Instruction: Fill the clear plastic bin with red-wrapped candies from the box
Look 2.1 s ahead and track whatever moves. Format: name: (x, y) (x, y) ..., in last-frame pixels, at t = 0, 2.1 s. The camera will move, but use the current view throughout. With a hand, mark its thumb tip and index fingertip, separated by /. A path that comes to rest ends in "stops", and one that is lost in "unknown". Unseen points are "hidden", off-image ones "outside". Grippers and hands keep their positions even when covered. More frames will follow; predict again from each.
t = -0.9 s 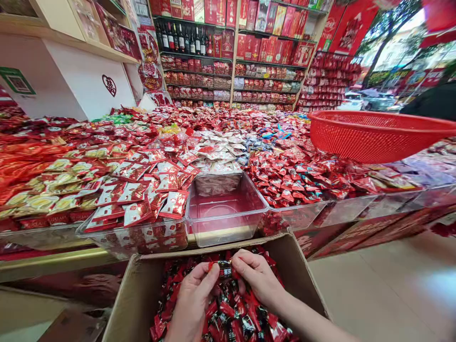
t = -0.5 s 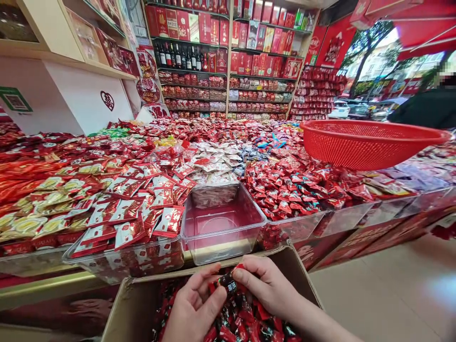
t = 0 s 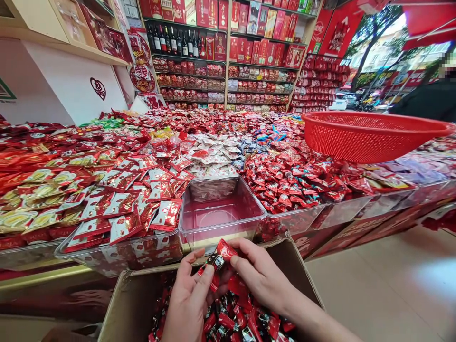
red and black wrapped candy: (217, 260) (185, 216)
left hand: (218, 265)/(208, 252) (205, 272)/(210, 257)
right hand: (232, 251)/(225, 257) (187, 256)/(181, 241)

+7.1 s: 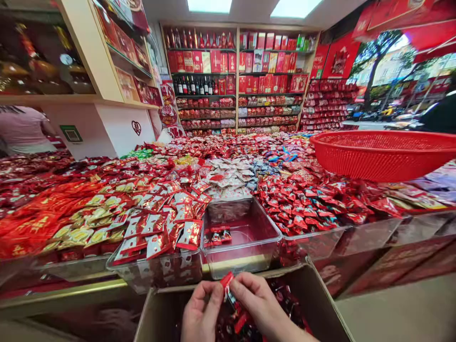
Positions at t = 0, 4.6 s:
red and black wrapped candy: (228, 289) (235, 234)
left hand: (222, 290)/(223, 295) (214, 270)/(221, 262)
right hand: (231, 287)/(227, 299) (243, 286)/(233, 281)

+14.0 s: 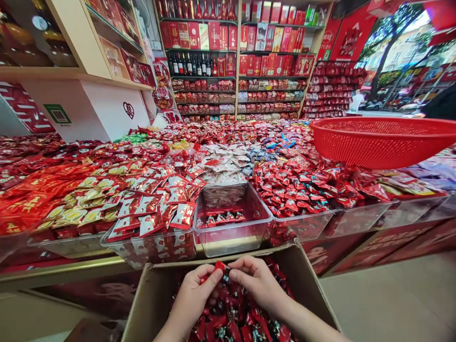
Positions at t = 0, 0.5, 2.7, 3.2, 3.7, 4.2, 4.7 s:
red and black wrapped candy: (224, 273) (224, 270) (209, 229) (209, 238) stops
red and black wrapped candy: hidden hidden hidden (209, 274) (233, 264) (235, 259) (224, 274)
left hand: (223, 270)/(225, 278) (224, 264)/(224, 253) unknown
right hand: (230, 275)/(230, 273) (237, 285)/(228, 275) (216, 242)/(215, 240) (218, 255)/(216, 259) (242, 251)/(246, 261) (246, 249)/(247, 257) (236, 281)/(234, 278)

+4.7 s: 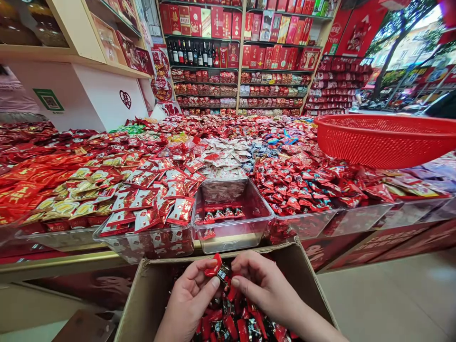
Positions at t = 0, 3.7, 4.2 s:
red and black wrapped candy: (222, 274) (218, 233) (218, 233)
red and black wrapped candy: hidden (211, 290) (220, 269)
left hand: (219, 279)/(218, 265) (221, 295)/(218, 281) (217, 277)/(222, 269)
right hand: (235, 281)/(233, 277) (219, 275)/(227, 288) (231, 256)/(232, 274)

